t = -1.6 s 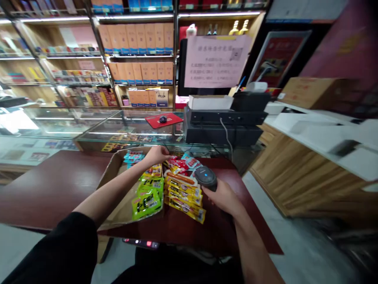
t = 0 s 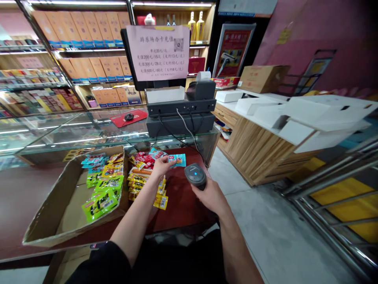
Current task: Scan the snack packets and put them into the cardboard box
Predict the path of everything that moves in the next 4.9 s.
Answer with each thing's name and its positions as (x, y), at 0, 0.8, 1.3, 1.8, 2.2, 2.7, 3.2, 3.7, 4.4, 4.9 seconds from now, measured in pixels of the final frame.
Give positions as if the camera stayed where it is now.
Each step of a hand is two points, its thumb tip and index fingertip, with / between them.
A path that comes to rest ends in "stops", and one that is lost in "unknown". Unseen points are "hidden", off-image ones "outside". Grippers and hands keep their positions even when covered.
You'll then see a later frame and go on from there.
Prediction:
dark gray barcode scanner: (196, 176) (187, 175) (190, 175) (169, 167) (146, 165) (156, 161) (196, 170) (192, 181) (187, 184) (188, 185)
light blue snack packet: (177, 160) (172, 165) (173, 164) (126, 148) (92, 160) stops
light blue snack packet: (157, 154) (157, 154) (157, 154) (157, 154) hidden hidden hidden (167, 165) (165, 170) (168, 172)
left hand: (179, 161)/(176, 160) (175, 166)/(172, 159) (175, 165)/(170, 164) (124, 150)/(123, 149) (92, 151)/(89, 151) (115, 150)/(115, 146) (164, 158)/(161, 152) (174, 171)/(171, 162) (169, 176)/(167, 170) (170, 173)/(166, 171)
right hand: (193, 184)/(193, 178) (186, 183)/(185, 179) (187, 183)/(187, 179) (166, 175)/(169, 171) (142, 175)/(146, 169) (152, 170)/(156, 167) (192, 177)/(194, 173) (189, 190)/(190, 187) (184, 194)/(186, 191) (185, 195)/(186, 193)

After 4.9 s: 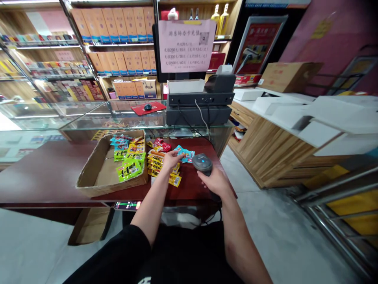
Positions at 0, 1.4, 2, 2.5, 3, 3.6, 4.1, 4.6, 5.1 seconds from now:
dark gray barcode scanner: (203, 165) (164, 148) (174, 147) (211, 155) (211, 163) (202, 162) (202, 163) (203, 162) (181, 156)
light blue snack packet: (184, 154) (119, 140) (123, 139) (123, 139) (123, 139) (123, 139) (123, 139) (123, 139) hidden
light blue snack packet: hidden hidden hidden (185, 151) (183, 150) (187, 151) (188, 151) (188, 149) (125, 125)
left hand: (186, 155)/(183, 153) (122, 139)/(118, 140) (126, 135)/(125, 134) (186, 144)/(185, 141) (190, 157)/(191, 157) (191, 152)/(185, 149) (189, 153)/(186, 151) (190, 150)/(186, 150) (126, 126)/(124, 128)
right hand: (199, 172)/(200, 172) (161, 154)/(164, 151) (171, 153)/(173, 151) (207, 160)/(209, 158) (209, 169)/(210, 165) (201, 168)/(200, 163) (201, 169)/(200, 164) (201, 168)/(201, 165) (179, 161)/(180, 161)

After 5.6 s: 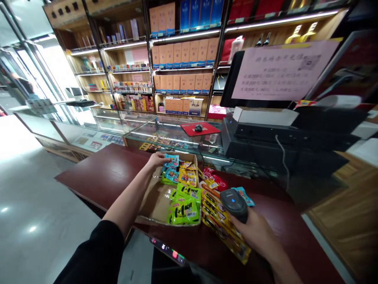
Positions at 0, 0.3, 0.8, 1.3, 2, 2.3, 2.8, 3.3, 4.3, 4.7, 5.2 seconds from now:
dark gray barcode scanner: (234, 204) (231, 202) (255, 208) (322, 250) (320, 260) (316, 258) (317, 259) (303, 240) (260, 211) (258, 209) (278, 220)
light blue snack packet: (171, 160) (171, 163) (173, 165) (175, 167) (175, 167) (175, 167) (175, 167) (175, 167) hidden hidden hidden
light blue snack packet: (241, 193) (241, 193) (241, 193) (248, 200) (266, 207) (270, 208) (273, 210) (236, 177) (172, 159) (170, 161) (170, 161)
left hand: (173, 160)/(169, 160) (171, 164)/(168, 161) (184, 159)/(181, 154) (253, 197)/(253, 186) (273, 209)/(262, 203) (280, 214)/(263, 202) (282, 215)/(265, 204) (241, 180)/(229, 174) (173, 158)/(168, 156) (170, 157)/(166, 152) (208, 165)/(206, 158)
right hand: (231, 213)/(232, 209) (228, 209)/(229, 204) (253, 218)/(253, 213) (317, 261)/(315, 251) (317, 273)/(310, 257) (315, 271)/(306, 256) (314, 273)/(306, 255) (300, 252)/(299, 248) (254, 216)/(255, 214) (253, 216)/(254, 214) (275, 228)/(275, 224)

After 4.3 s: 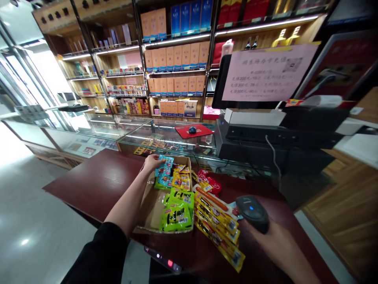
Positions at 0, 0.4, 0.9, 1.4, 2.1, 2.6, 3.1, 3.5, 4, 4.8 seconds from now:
dark gray barcode scanner: (252, 213) (250, 211) (270, 221) (320, 264) (316, 275) (324, 280) (324, 281) (280, 241) (245, 217) (241, 213)
light blue snack packet: (234, 210) (234, 210) (234, 210) (243, 212) (258, 217) (264, 224) (266, 223) (192, 168) (165, 165) (163, 165)
left hand: (166, 162)/(161, 160) (163, 162)/(159, 156) (200, 169)/(198, 161) (262, 224)/(259, 211) (270, 219)/(265, 215) (281, 237)/(260, 220) (282, 233)/(260, 218) (195, 173)/(184, 166) (167, 168)/(161, 165) (162, 167)/(158, 161)
right hand: (246, 219)/(248, 216) (246, 218)/(247, 216) (267, 230)/(268, 226) (319, 280)/(315, 262) outside/(310, 275) outside/(317, 275) outside/(316, 275) (279, 252)/(277, 244) (242, 225)/(242, 218) (238, 223)/(238, 215)

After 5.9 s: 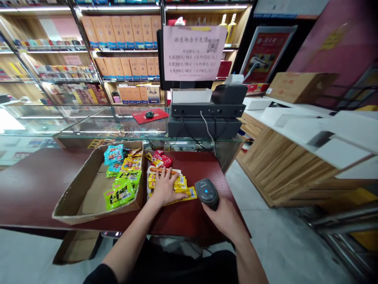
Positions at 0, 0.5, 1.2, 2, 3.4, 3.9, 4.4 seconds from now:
dark gray barcode scanner: (207, 193) (213, 193) (211, 192) (198, 198) (203, 194) (179, 183) (172, 183)
long yellow snack packet: (169, 179) (184, 174) (184, 174) (178, 175) (163, 175) (71, 172) (92, 188)
long yellow snack packet: (169, 184) (183, 179) (183, 179) (183, 179) (183, 179) hidden hidden
long yellow snack packet: (172, 189) (181, 185) stops
long yellow snack packet: (180, 196) (190, 193) stops
long yellow snack packet: (174, 192) (183, 190) stops
orange sausage in white-edged packet: (165, 171) (180, 168) stops
left hand: (184, 195)/(179, 174) (178, 166)/(176, 158) (164, 163)/(166, 159) (173, 183)/(176, 169) (157, 176)/(157, 171) (66, 161)/(71, 157) (93, 170)/(94, 169)
right hand: (206, 201)/(205, 195) (211, 201)/(212, 196) (211, 200)/(210, 196) (193, 207)/(196, 208) (195, 203)/(199, 208) (172, 193)/(178, 196) (164, 192)/(170, 194)

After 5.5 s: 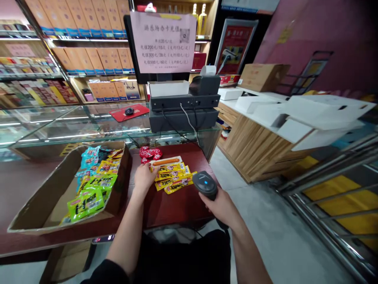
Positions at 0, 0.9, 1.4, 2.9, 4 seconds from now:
dark gray barcode scanner: hidden (199, 184) (195, 182) (164, 174) (202, 184)
long yellow snack packet: (168, 169) (162, 167) (162, 167) (69, 195) hidden
left hand: (158, 167)/(152, 166) (159, 171)/(155, 170) (157, 169)/(156, 168) (55, 186)/(51, 195) (164, 178)/(161, 172)

